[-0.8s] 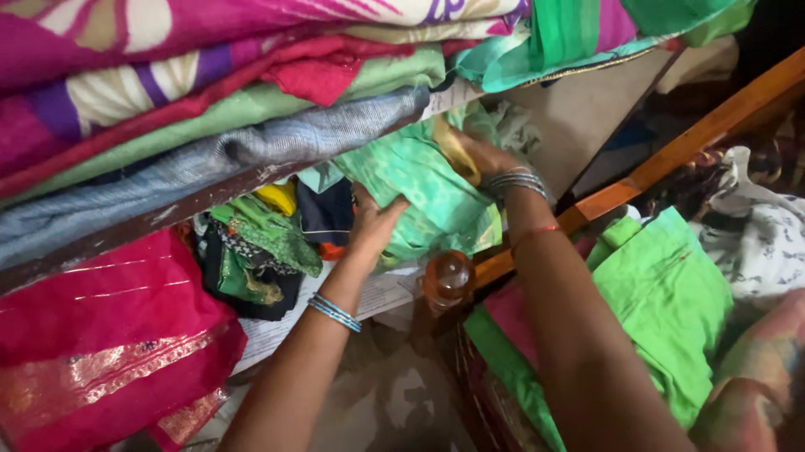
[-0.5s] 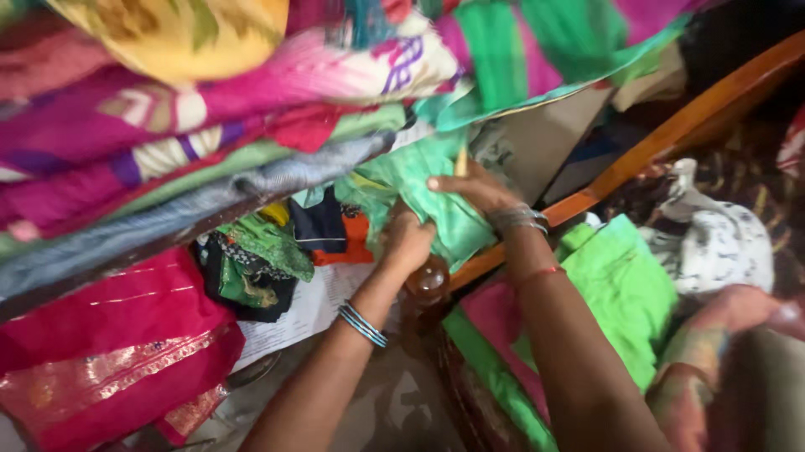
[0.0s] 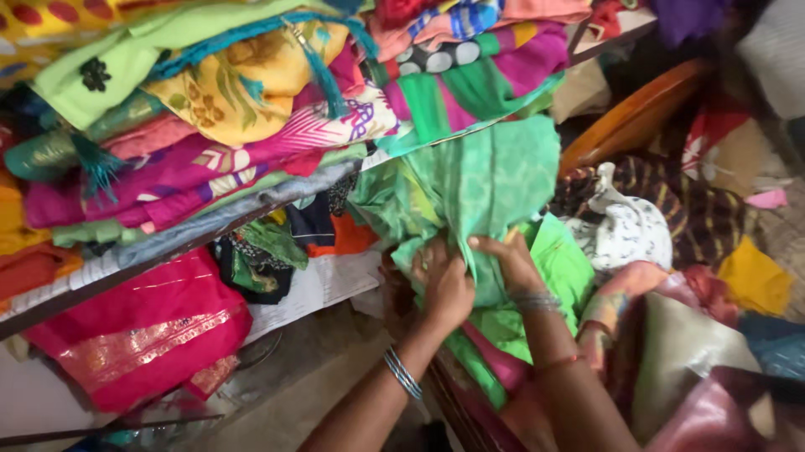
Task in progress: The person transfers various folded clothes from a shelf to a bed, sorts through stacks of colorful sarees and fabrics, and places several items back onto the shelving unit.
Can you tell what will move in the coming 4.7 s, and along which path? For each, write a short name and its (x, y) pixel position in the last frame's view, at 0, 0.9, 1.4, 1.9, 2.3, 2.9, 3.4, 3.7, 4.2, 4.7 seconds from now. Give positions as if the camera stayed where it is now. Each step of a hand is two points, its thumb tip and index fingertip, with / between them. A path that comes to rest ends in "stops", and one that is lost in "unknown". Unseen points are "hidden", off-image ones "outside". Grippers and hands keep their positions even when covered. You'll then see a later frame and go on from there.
mint green patterned saree: (465, 195) outside outside outside outside stops
bright green folded cloth: (553, 276) (553, 276) (553, 276) (553, 276) (553, 276) (553, 276) (553, 276) (556, 281) (561, 284) (555, 304)
left hand: (466, 278)/(461, 241) outside outside outside outside (553, 423)/(574, 366) (511, 317)/(535, 284) (497, 327)/(515, 290) (485, 352)/(481, 287) (495, 322)/(495, 305)
right hand: (473, 244)/(476, 222) outside outside outside outside (584, 381)/(593, 357) (549, 341)/(550, 341) (569, 320)/(556, 326) (543, 329)/(555, 314) (559, 351)/(557, 331)

